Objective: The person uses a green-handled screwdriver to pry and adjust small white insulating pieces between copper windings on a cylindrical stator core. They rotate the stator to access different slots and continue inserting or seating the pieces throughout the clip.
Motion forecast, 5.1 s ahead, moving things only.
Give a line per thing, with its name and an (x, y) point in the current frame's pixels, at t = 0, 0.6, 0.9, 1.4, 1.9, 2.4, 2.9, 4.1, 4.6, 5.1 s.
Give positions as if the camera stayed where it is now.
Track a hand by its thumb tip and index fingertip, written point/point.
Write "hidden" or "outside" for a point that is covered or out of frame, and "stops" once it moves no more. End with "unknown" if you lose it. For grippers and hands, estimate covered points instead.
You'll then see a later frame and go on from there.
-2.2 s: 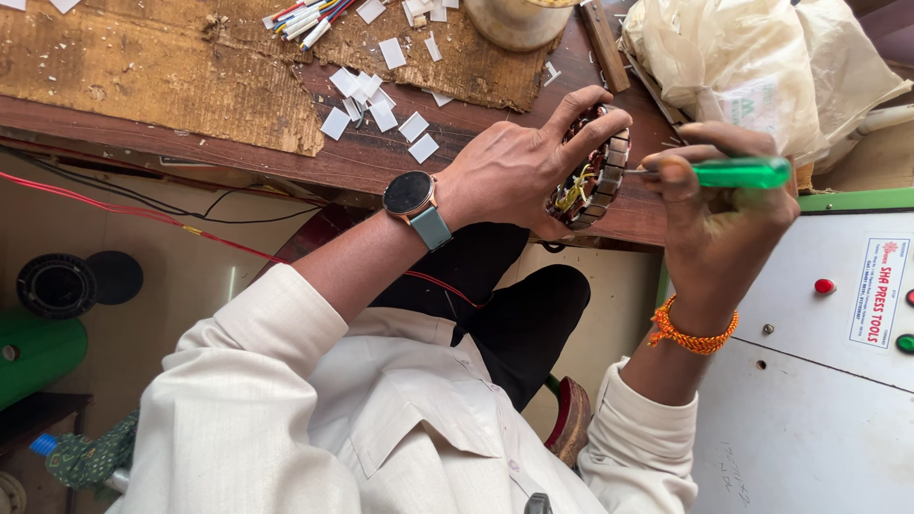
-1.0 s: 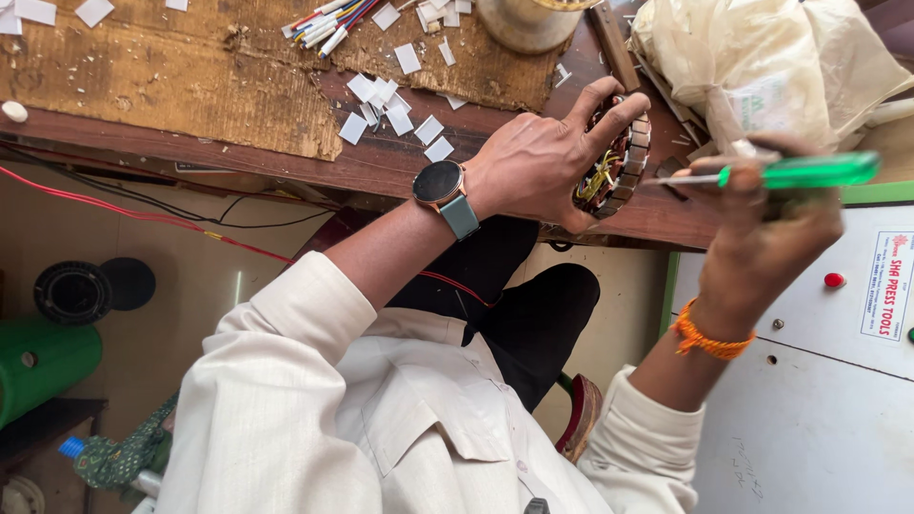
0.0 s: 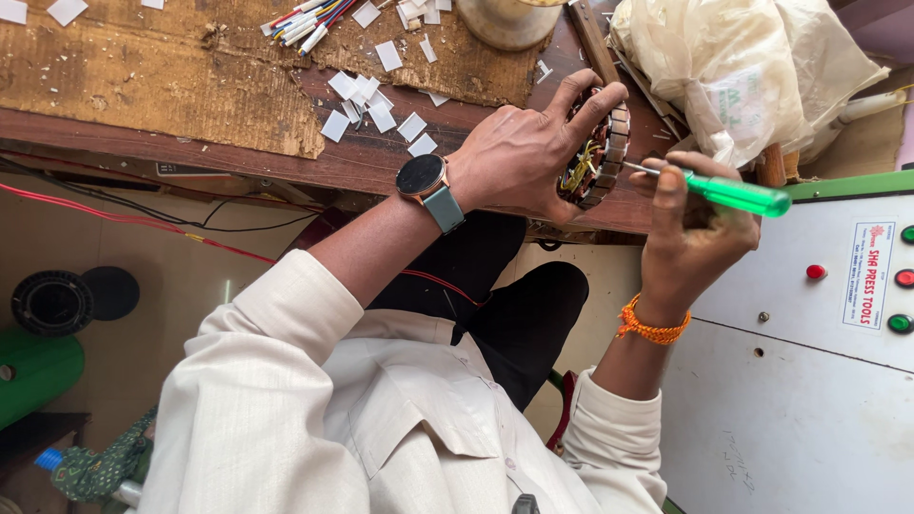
green-handled screwdriver: (710, 187) (698, 106) (612, 70) (436, 23) (436, 23) (487, 27) (767, 295) (678, 233) (640, 234) (702, 182)
copper-wound stator core: (594, 150) (598, 152) (597, 152) (604, 153) (640, 170) (650, 190) (632, 147) (589, 138) (589, 137) (592, 129)
left hand: (570, 216)/(616, 78) (568, 217)/(618, 81) (566, 220)/(617, 81) (581, 215)/(626, 82) (615, 213)/(619, 130) (653, 231)/(658, 121) (626, 222)/(633, 71) (576, 196)/(600, 57) (579, 195)/(601, 60) (570, 193)/(601, 49)
right hand: (670, 161)/(675, 153) (692, 183)/(712, 172) (684, 104)/(772, 53) (733, 105)/(733, 96) (513, 55)/(507, 17) (549, 65)/(562, 47) (809, 306)/(810, 292) (653, 211)/(683, 213) (614, 213)/(642, 209) (655, 156)/(680, 143)

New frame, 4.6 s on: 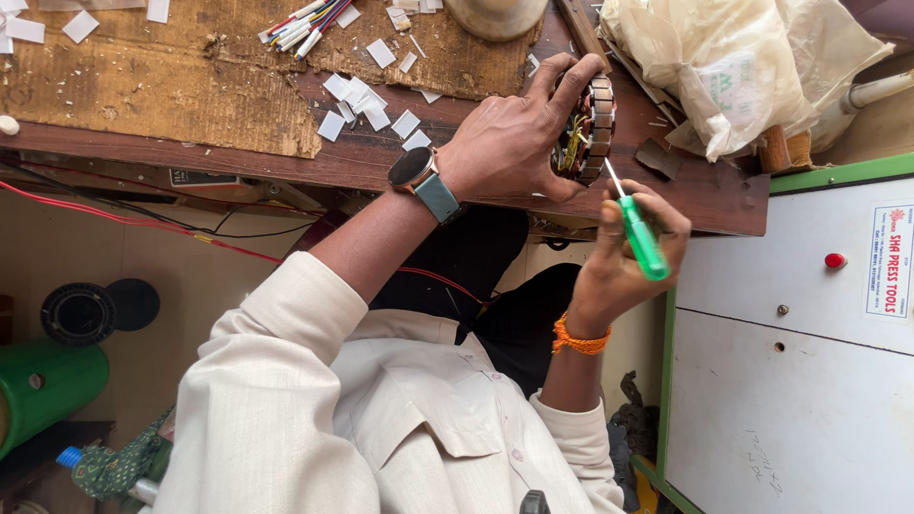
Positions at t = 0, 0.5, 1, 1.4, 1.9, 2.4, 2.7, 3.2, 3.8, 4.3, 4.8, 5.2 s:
green-handled screwdriver: (633, 218) (691, 161) (679, 157) (648, 210) (723, 177) (659, 228) (648, 228) (659, 207) (691, 243) (728, 300) (684, 271) (694, 258)
copper-wound stator core: (586, 130) (588, 122) (589, 124) (593, 126) (594, 126) (596, 123) (594, 123) (594, 116) (587, 104) (581, 148) (592, 144) (595, 138)
left hand: (579, 189)/(593, 52) (571, 187)/(592, 41) (572, 188)/(594, 46) (577, 187)/(598, 48) (578, 190)/(596, 49) (588, 185)/(599, 44) (587, 187)/(599, 43) (585, 179)/(591, 38) (589, 157)/(591, 32) (592, 179)/(589, 74) (579, 205)/(607, 81) (594, 207)/(605, 75)
right hand: (611, 202)/(640, 197) (649, 142)/(675, 129) (638, 140)/(668, 130) (626, 189)/(646, 178) (697, 160)/(718, 147) (646, 212)/(660, 204) (634, 211)/(650, 205) (636, 188)/(653, 177) (673, 235)/(693, 220) (731, 296)/(737, 287) (678, 261)/(688, 248) (698, 256)/(698, 239)

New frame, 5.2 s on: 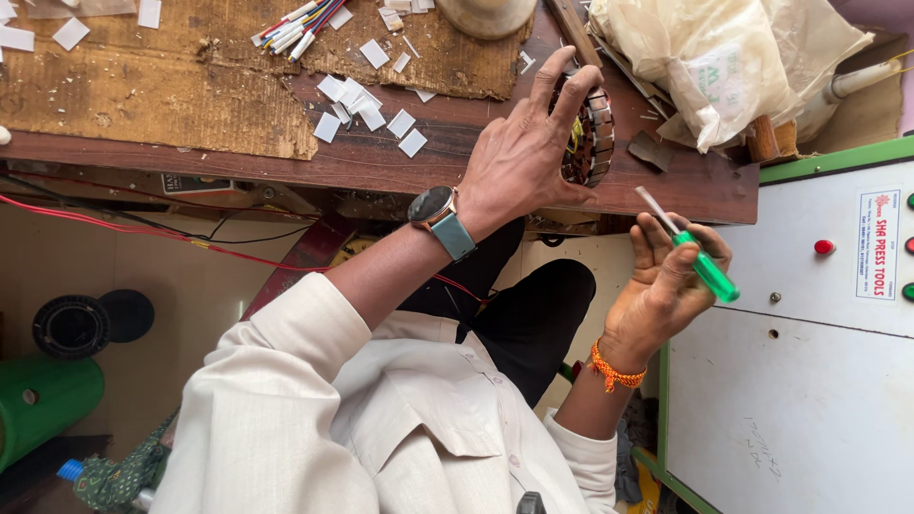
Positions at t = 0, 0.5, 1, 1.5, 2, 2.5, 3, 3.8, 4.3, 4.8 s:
green-handled screwdriver: (690, 247) (666, 220) (680, 207) (681, 182) (677, 202) (660, 217) (620, 223) (670, 221) (651, 209) hidden
copper-wound stator core: (587, 133) (586, 136) (589, 139) (590, 139) (585, 128) (588, 126) (585, 123) (582, 123) (582, 119) (577, 117)
left hand: (588, 201)/(595, 70) (580, 195)/(606, 73) (570, 206)/(607, 81) (577, 200)/(614, 74) (572, 185)/(590, 58) (579, 187)/(597, 58) (585, 188)/(597, 52) (571, 185)/(595, 50) stops
right hand: (692, 245)/(692, 230) (649, 205)/(670, 204) (658, 196)/(675, 185) (654, 165)/(668, 153) (659, 186)/(673, 173) (649, 205)/(661, 193) (604, 206)/(619, 194) (666, 220)/(674, 195) (676, 227)/(671, 195) (833, 456)/(885, 427)

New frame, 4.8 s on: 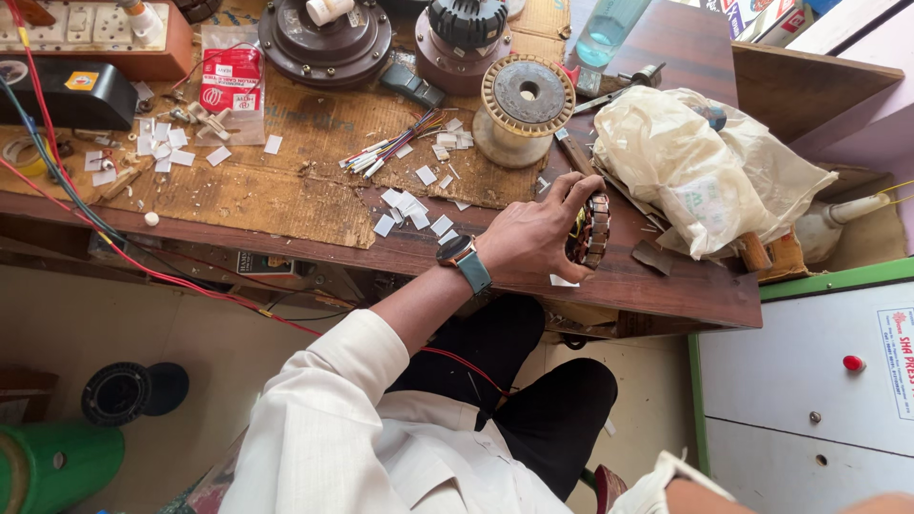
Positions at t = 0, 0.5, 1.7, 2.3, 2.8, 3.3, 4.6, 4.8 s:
green-handled screwdriver: hidden hidden hidden (690, 364) (747, 350) (680, 282) (656, 281) (656, 273)
copper-wound stator core: (588, 230) (589, 228) (588, 232) (592, 238) (595, 236) (598, 234) (608, 234) (608, 234)
left hand: (585, 282)/(598, 179) (579, 280)/(598, 177) (582, 283)/(596, 182) (586, 289)/(602, 189) (590, 286)/(603, 186) (592, 288)/(606, 183) (606, 294)/(610, 184) (605, 294)/(611, 182)
right hand: outside/(882, 510) (710, 504)/(769, 454) (813, 438)/outside (667, 352)/(671, 324) (728, 334)/(735, 322) (655, 272)/(682, 252) (627, 267)/(646, 256) (623, 255)/(645, 246)

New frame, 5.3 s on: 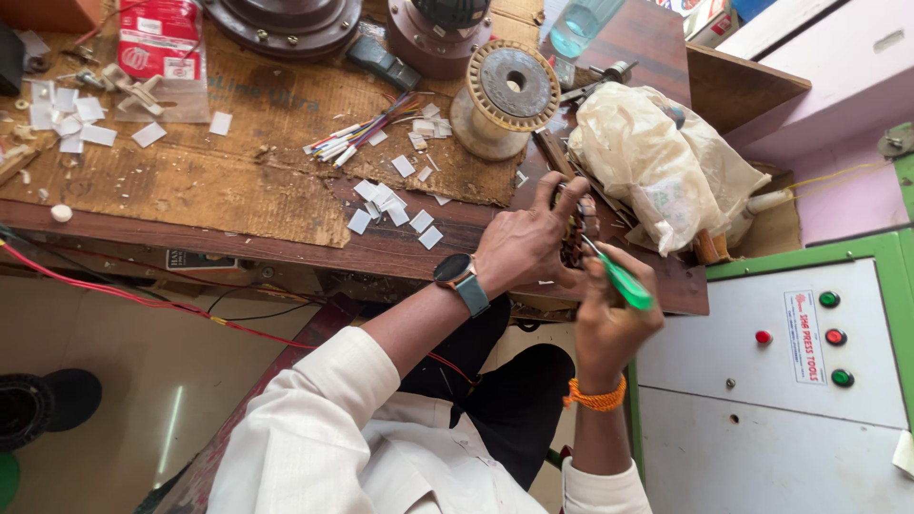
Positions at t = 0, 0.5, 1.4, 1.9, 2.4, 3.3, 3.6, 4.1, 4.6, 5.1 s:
green-handled screwdriver: (615, 273) (640, 316) (591, 320) (625, 320) (611, 306) (642, 308) (624, 332) (660, 340) (676, 332) (627, 330)
copper-wound stator core: (577, 228) (578, 230) (578, 229) (576, 230) (569, 230) (565, 230) (568, 231) (573, 235) (571, 225) (535, 243)
left hand: (570, 290)/(584, 179) (574, 285)/(582, 180) (576, 289)/(583, 181) (569, 285)/(583, 181) (564, 284)/(576, 178) (553, 288)/(574, 180) (550, 287)/(574, 180) (543, 291)/(589, 189) (532, 278)/(607, 186) (481, 277)/(572, 241)
right hand: (594, 255)/(609, 247) (628, 302)/(639, 293) (580, 302)/(593, 295) (611, 307)/(626, 299) (595, 295)/(605, 283) (624, 294)/(631, 280) (611, 330)/(615, 301) (649, 344)/(648, 314) (670, 335)/(662, 309) (619, 327)/(613, 305)

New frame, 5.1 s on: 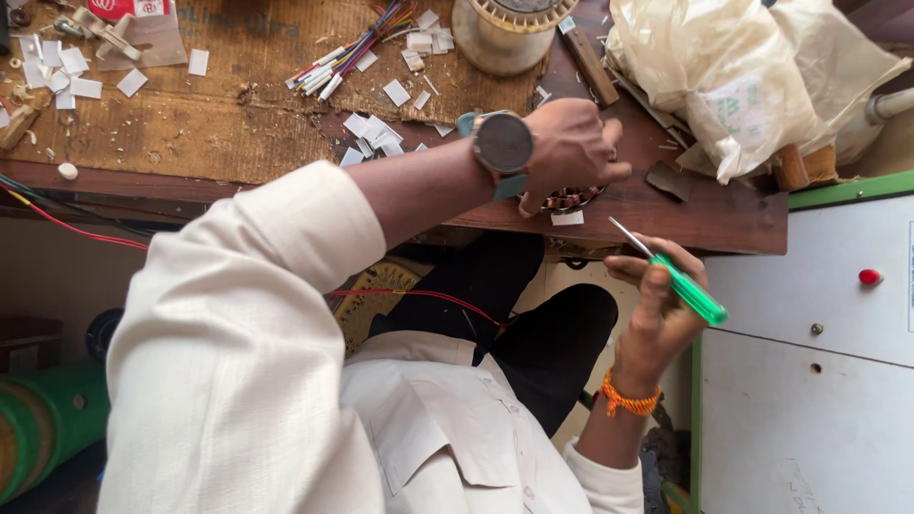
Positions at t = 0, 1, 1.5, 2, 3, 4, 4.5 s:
green-handled screwdriver: (670, 273) (632, 245) (640, 245) (639, 240) (604, 222) (699, 294) (697, 294)
copper-wound stator core: (571, 171) (567, 167) (565, 164) (567, 165) (543, 133) (603, 101) (581, 127)
left hand: (509, 213)/(618, 166) (507, 214)/(623, 159) (505, 211)/(619, 158) (509, 208)/(622, 158) (566, 149)/(607, 152) (572, 167)/(639, 47) (606, 186)/(580, 70)
right hand: (657, 269)/(656, 242) (615, 230)/(613, 221) (613, 232)/(625, 218) (607, 226)/(620, 217) (587, 211)/(591, 199) (694, 285)/(693, 266) (705, 306)/(691, 272)

